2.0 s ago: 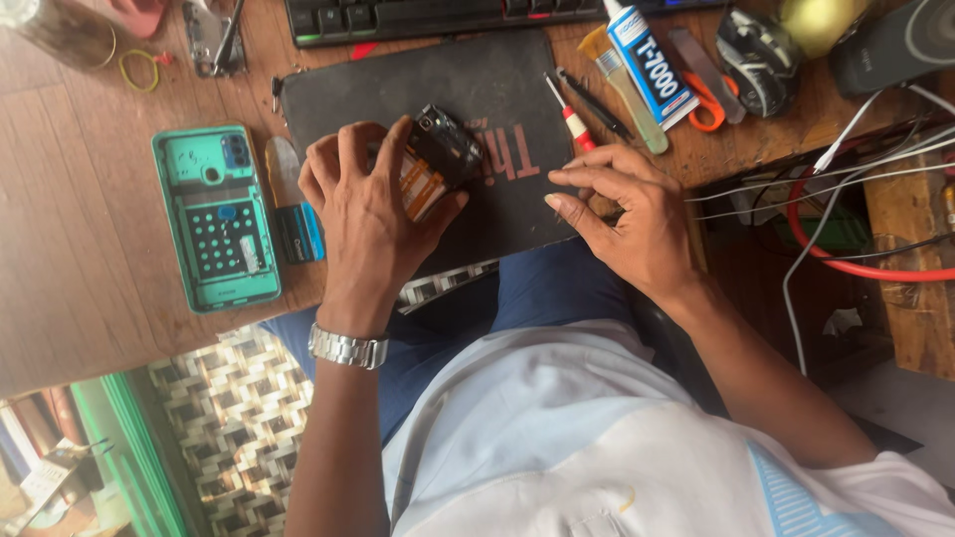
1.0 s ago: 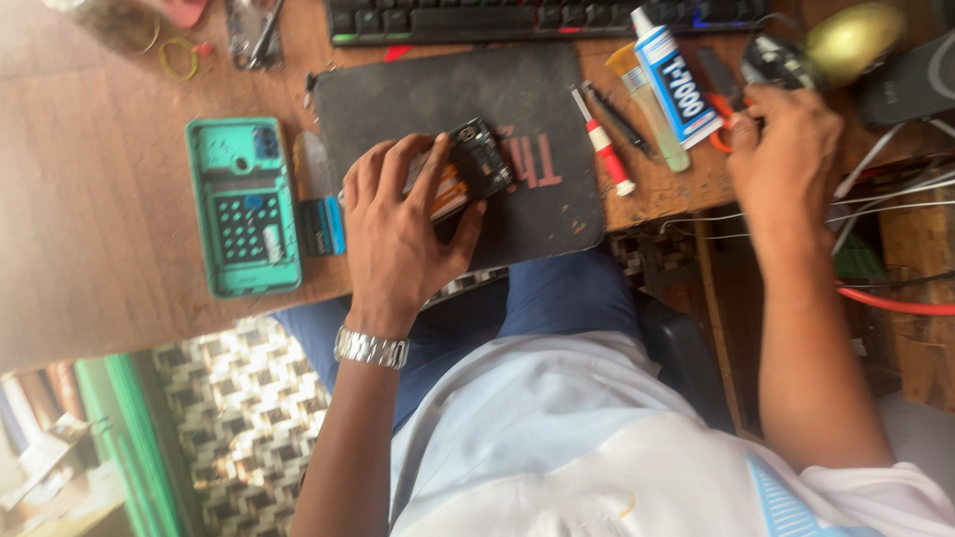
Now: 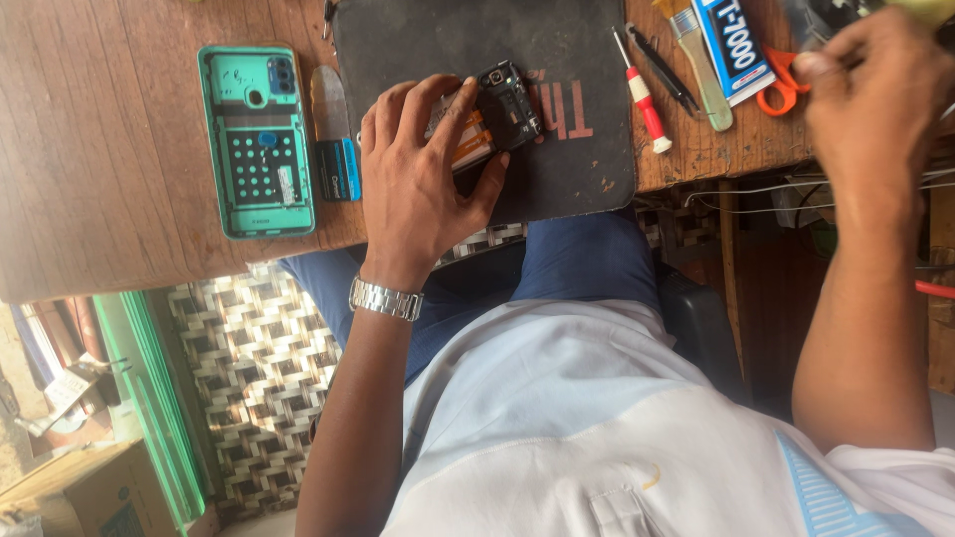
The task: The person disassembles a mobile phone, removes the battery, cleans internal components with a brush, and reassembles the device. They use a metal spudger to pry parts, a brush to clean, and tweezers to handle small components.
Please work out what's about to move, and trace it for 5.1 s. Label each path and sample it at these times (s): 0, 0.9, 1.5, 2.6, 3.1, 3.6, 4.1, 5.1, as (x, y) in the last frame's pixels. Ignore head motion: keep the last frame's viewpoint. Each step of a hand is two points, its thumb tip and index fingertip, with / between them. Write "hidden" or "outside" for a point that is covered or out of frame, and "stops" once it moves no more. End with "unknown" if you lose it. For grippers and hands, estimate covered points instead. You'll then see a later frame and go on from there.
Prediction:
opened phone with exposed battery: (464, 136) (418, 150) (422, 151) (425, 143) (433, 149) (435, 151) stops
flat metal spudger: (702, 84) (515, 147) (512, 146) (506, 194) (555, 157) (552, 177) (551, 177) (545, 203)
left hand: (498, 161)/(471, 84) (449, 177)/(423, 107) (453, 178)/(429, 114) (457, 172)/(458, 122) (464, 176)/(448, 108) (467, 177)/(447, 108) (469, 179)/(449, 112) (467, 182)/(452, 123)
right hand: (814, 72)/(841, 67) (512, 149)/(517, 142) (506, 143)/(510, 139) (508, 186)/(508, 181) (549, 155)/(552, 143) (544, 170)/(544, 164) (544, 169)/(543, 165) (541, 186)/(540, 180)

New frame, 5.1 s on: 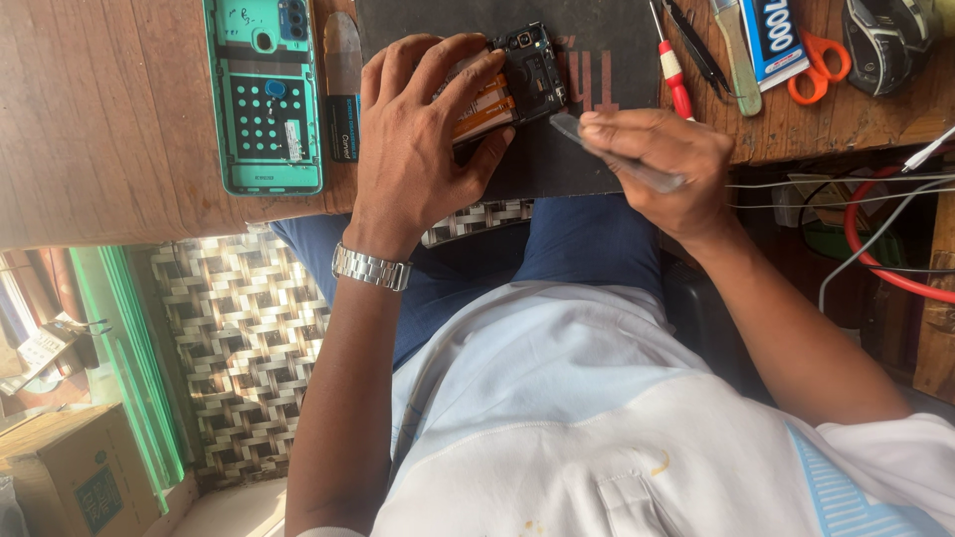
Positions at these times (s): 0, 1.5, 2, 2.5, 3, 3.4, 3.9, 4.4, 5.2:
opened phone with exposed battery: (476, 98) (467, 96) (466, 99) (460, 101) (458, 102) (456, 102) (465, 104) (480, 92) (490, 101)
flat metal spudger: (616, 154) (635, 76) (632, 84) (586, 130) (560, 147) (562, 158) (558, 177) (569, 176) (638, 56)
left hand: (506, 133)/(496, 59) (498, 131)/(508, 76) (495, 134)/(489, 47) (490, 133)/(477, 48) (491, 136)/(476, 51) (487, 137)/(474, 54) (495, 137)/(482, 53) (520, 129)/(494, 20) (538, 130)/(505, 29)
right hand: (592, 143)/(592, 134) (607, 78)/(630, 64) (598, 83)/(616, 70) (555, 124)/(561, 116) (545, 137)/(541, 130) (541, 149)/(540, 144) (546, 167)/(547, 157) (558, 165)/(560, 156) (643, 69)/(665, 30)

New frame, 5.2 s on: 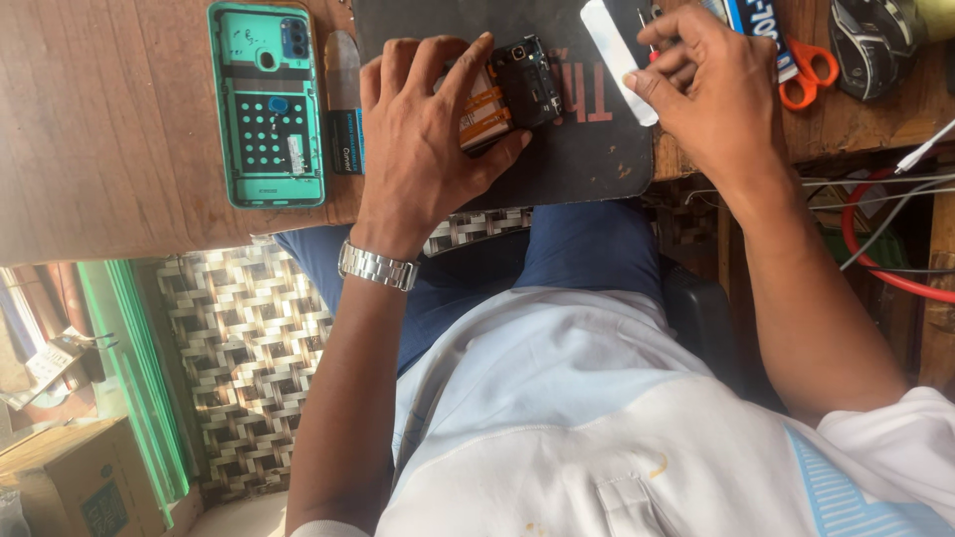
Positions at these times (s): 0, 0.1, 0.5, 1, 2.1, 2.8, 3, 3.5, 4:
opened phone with exposed battery: (473, 109) (470, 109) (472, 105) (472, 103) (470, 102) (450, 86) (437, 85) (436, 72) (428, 93)
black plastic motherboard cover: (528, 82) (528, 82) (528, 82) (543, 66) (554, 162) (560, 139) (556, 149) (574, 136) (604, 134)
left hand: (522, 136)/(485, 39) (516, 138)/(473, 44) (514, 132)/(474, 43) (516, 133)/(474, 45) (513, 134)/(465, 52) (496, 112)/(435, 40) (485, 105)/(419, 42) (486, 98)/(439, 29) (575, 153)/(599, 81)
right hand: (624, 75)/(645, 36) (620, 75)/(640, 28) (548, 128)/(524, 13) (561, 118)/(557, 11) (566, 194)/(557, 139) (548, 193)/(566, 77) (582, 170)/(526, 119) (849, 17)/outside (839, 73)/(859, 52)

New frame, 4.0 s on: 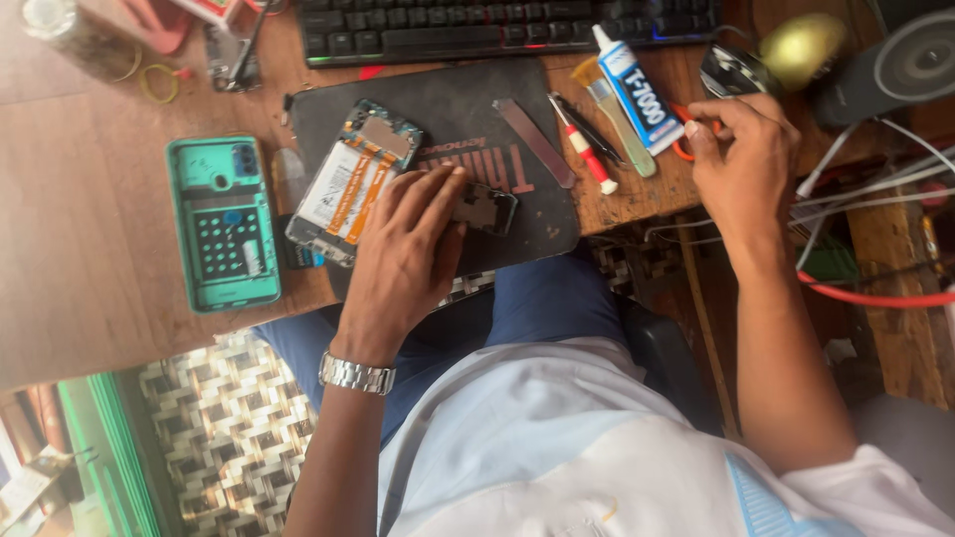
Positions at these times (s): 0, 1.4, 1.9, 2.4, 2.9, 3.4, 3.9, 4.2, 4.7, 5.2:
black plastic motherboard cover: (485, 209) (445, 203) (440, 205) (436, 205) (441, 207) (439, 212) (439, 214) (437, 214) (440, 212) (419, 216)
small brush with pale green handle: (616, 118) (499, 165) (487, 178) (521, 151) (536, 204) (491, 176) (483, 183) (483, 188) (486, 196) (474, 195)
left hand: (458, 230)/(462, 170) (443, 251)/(427, 211) (441, 251)/(421, 212) (442, 248)/(417, 212) (446, 240)/(427, 211) (457, 253)/(427, 216) (452, 259)/(425, 218) (429, 241)/(381, 180) (437, 240)/(406, 195) (378, 219)/(389, 198)
right hand: (686, 132)/(695, 114) (500, 176)/(458, 182) (483, 180)/(444, 195) (489, 176)/(463, 180) (530, 199)/(486, 201) (489, 192)/(453, 193) (482, 193)/(437, 199) (486, 207)/(440, 211) (452, 207)/(445, 202) (416, 232)/(425, 220)

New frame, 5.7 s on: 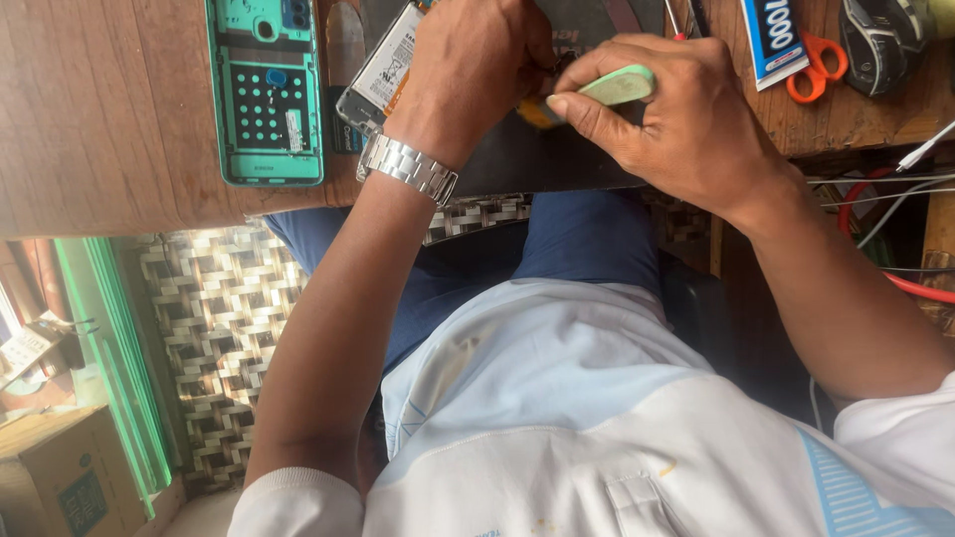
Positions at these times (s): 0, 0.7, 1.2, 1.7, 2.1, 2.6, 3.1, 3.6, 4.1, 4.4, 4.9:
small brush with pale green handle: (591, 94) (630, 74) (623, 88) (623, 77) (607, 69) (619, 65) (598, 82) (606, 64) (605, 56) (626, 62) (633, 38)
left hand: (544, 70)/(543, 56) (545, 78)/(542, 60) (548, 82)/(546, 62) (540, 68)/(544, 65) (535, 94)/(509, 5) (539, 103)/(525, 86) (552, 149)/(538, 114) (545, 157)/(538, 114) (546, 153)/(538, 114) (547, 144)/(538, 109) (547, 145)/(538, 113)
right hand: (558, 113)/(569, 97) (601, 83)/(607, 78) (596, 93)/(603, 84) (621, 79)/(609, 69) (601, 66)/(593, 55) (616, 72)/(603, 61) (596, 92)/(589, 81) (594, 84)/(590, 79) (586, 60)/(593, 50) (612, 54)/(625, 58) (627, 38)/(632, 45)

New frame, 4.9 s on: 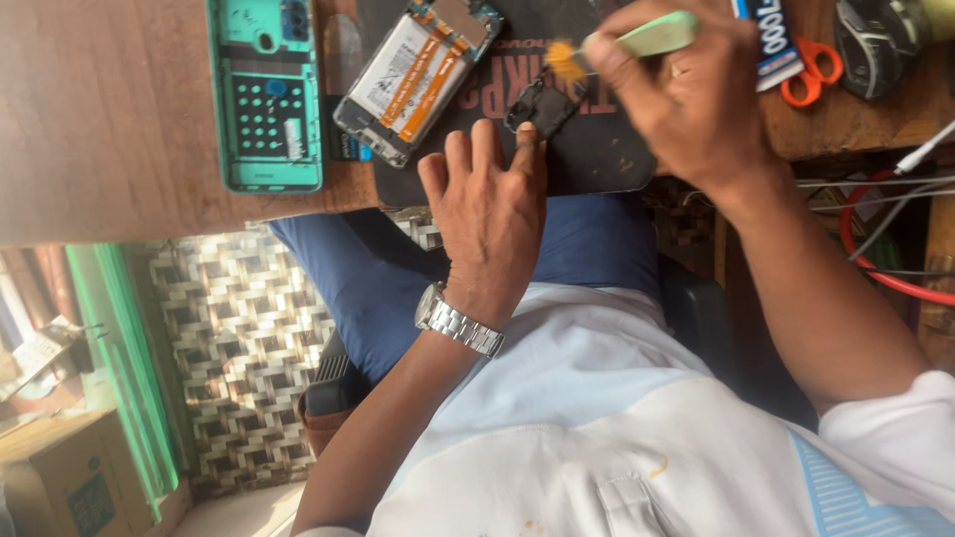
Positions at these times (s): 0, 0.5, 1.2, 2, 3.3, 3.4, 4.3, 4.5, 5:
opened phone with exposed battery: (418, 76) (418, 76) (418, 76) (418, 76) (418, 76) (418, 76) (418, 76) (418, 76) (436, 66)
black plastic motherboard cover: (542, 107) (550, 104) (567, 104) (619, 129) (287, 35) (253, 25) (270, 34) stops
small brush with pale green handle: (619, 45) (672, 64) (593, 72) (593, 72) (593, 72) (593, 72) (593, 72) (593, 72) (599, 95)
left hand: (531, 150)/(522, 119) (563, 145)/(535, 128) (560, 117)/(549, 46) (626, 107)/(615, 36) (494, 142)/(474, 163) (493, 142)/(475, 164) (501, 133)/(478, 163) (512, 135)/(491, 156) (468, 100)/outside
right hand: (603, 46)/(609, 52) (673, 25)/(672, 37) (641, 80)/(634, 49) (655, 161)/(676, 87) unknown

